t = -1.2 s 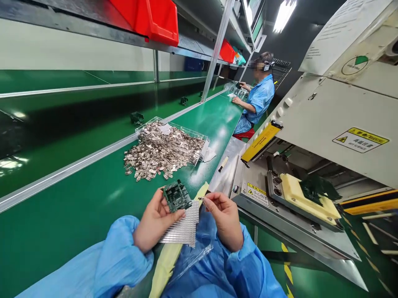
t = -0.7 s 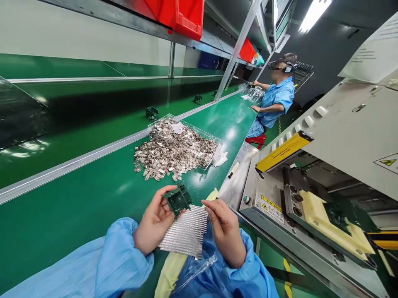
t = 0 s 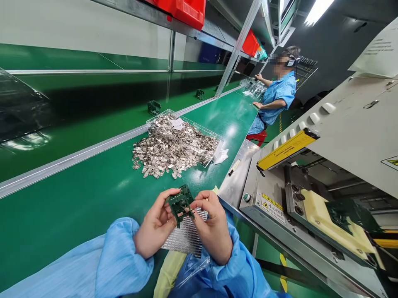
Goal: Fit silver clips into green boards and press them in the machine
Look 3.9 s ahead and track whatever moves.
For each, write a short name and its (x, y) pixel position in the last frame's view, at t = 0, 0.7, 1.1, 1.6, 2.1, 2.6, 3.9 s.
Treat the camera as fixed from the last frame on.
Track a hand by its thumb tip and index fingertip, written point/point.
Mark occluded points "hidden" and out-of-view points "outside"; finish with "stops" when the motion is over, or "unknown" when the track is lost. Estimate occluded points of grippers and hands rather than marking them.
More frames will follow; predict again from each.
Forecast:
green plastic board: (182, 204) (182, 211) (181, 213) (182, 217) (190, 228) (197, 202) (190, 197)
sheet of silver strips: (186, 234) (186, 238) (185, 240) (185, 242) (193, 243) (194, 235) (190, 232)
left hand: (185, 216)/(180, 191) (181, 214)/(180, 199) (183, 214)/(182, 200) (186, 220)/(183, 205) (192, 232)/(188, 211) (205, 209)/(194, 193) (193, 203)/(188, 189)
right hand: (193, 209)/(187, 210) (188, 209)/(189, 210) (183, 214)/(195, 213) (184, 219)/(198, 220) (203, 229)/(210, 225) (204, 229)/(200, 239) (205, 223)/(204, 234)

